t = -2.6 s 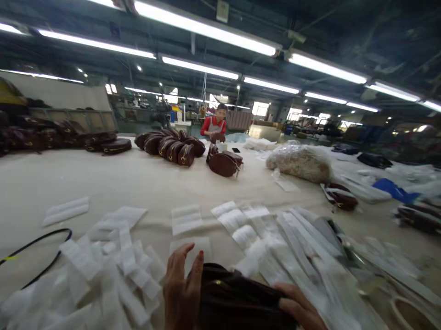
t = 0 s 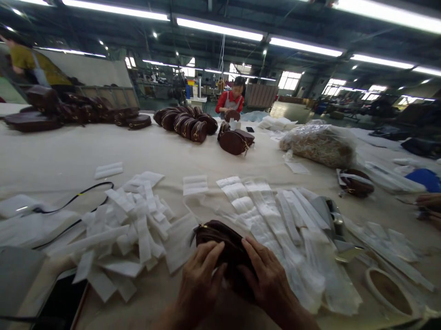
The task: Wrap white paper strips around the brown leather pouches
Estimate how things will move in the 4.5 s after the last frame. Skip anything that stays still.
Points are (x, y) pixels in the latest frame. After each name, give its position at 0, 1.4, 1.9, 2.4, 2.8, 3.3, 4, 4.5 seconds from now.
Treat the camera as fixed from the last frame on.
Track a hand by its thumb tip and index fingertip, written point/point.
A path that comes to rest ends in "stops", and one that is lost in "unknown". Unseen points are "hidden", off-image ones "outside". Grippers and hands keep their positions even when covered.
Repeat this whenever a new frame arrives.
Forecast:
brown leather pouch: (226, 255) hidden hidden hidden (213, 279) (217, 275) (214, 263) hidden
long white paper strip: hidden hidden (149, 200) (182, 176) (212, 260) (216, 268) (219, 266) hidden
right hand: (246, 264)/(242, 241) (190, 202)/(189, 204) (147, 209)/(155, 201) (199, 196)/(201, 198) (257, 259)/(248, 254) (258, 262)/(246, 264) (207, 203)/(201, 203) (204, 192)/(204, 198)

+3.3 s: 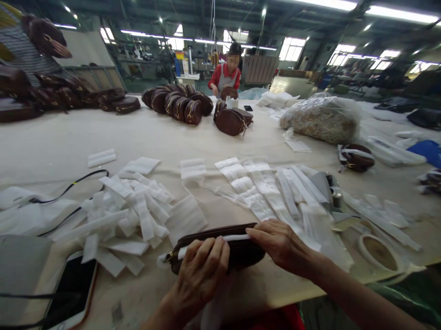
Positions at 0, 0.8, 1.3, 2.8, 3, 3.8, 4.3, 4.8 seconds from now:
brown leather pouch: (218, 248) (215, 238) hidden (220, 233) (224, 234) stops
short white paper strip: hidden (199, 181) (203, 174) (209, 202) (221, 198) (227, 205) (228, 212) (230, 218)
left hand: (227, 261)/(228, 246) (218, 239)/(223, 240) unknown
right hand: (257, 235)/(246, 237) (206, 184)/(199, 184) (202, 173)/(202, 179) (227, 281)/(226, 286) (229, 322)/(231, 322) (235, 205)/(230, 206) (233, 214)/(230, 216) (240, 220)/(228, 219)

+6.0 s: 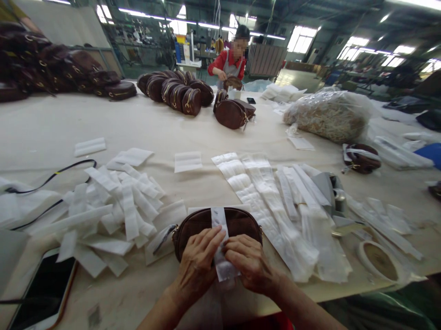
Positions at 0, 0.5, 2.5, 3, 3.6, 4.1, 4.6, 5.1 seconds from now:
brown leather pouch: (218, 235) (219, 237) hidden hidden (217, 229) (217, 225) stops
short white paper strip: (220, 235) (222, 241) hidden hidden (222, 231) (223, 227) (222, 229) (220, 225)
long white paper strip: hidden hidden hidden hidden (335, 197) (243, 247) hidden hidden
left hand: (223, 253)/(225, 234) (224, 311)/(227, 250) unknown
right hand: (236, 258)/(226, 266) (238, 293)/(224, 267) (357, 207)/(357, 207) (325, 201)/(324, 197) (321, 204)/(313, 203) (225, 258)/(226, 260) unknown

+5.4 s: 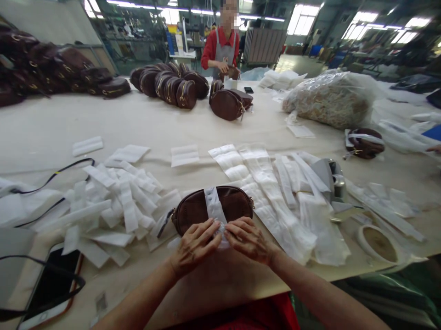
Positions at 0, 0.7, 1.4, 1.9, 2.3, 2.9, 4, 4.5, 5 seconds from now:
left hand: (213, 241)/(220, 236) (227, 235)/(224, 228) (223, 236)/(224, 231) (220, 235)/(225, 229) (215, 237)/(223, 230) (208, 239)/(217, 239) (212, 235)/(221, 226) stops
right hand: (231, 239)/(225, 238) (229, 238)/(224, 236) (220, 264)/(215, 264) (231, 271)/(229, 279) (226, 249)/(221, 252) (217, 215)/(217, 223) (345, 193)/(346, 195) unknown

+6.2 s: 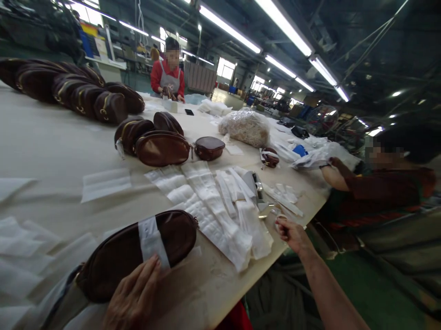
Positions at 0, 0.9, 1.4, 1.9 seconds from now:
piece of clear tape: (274, 214) (145, 246) (146, 238) (145, 232)
left hand: (149, 282)/(162, 263) (145, 288)/(159, 267) stops
right hand: (275, 219)/(277, 225) (156, 244)/(158, 246) (155, 252)/(150, 242) (143, 245)/(151, 233)

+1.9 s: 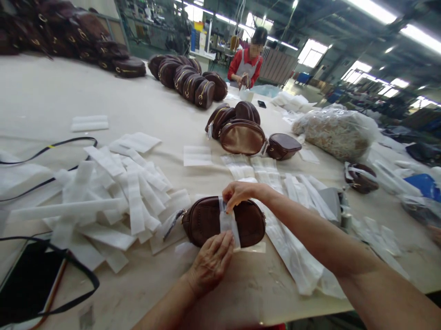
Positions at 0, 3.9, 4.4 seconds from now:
left hand: (225, 254)/(234, 242) (204, 256)/(194, 223) (217, 275)/(240, 262)
right hand: (225, 216)/(228, 209) (236, 312)/(230, 298) (249, 266)/(244, 254)

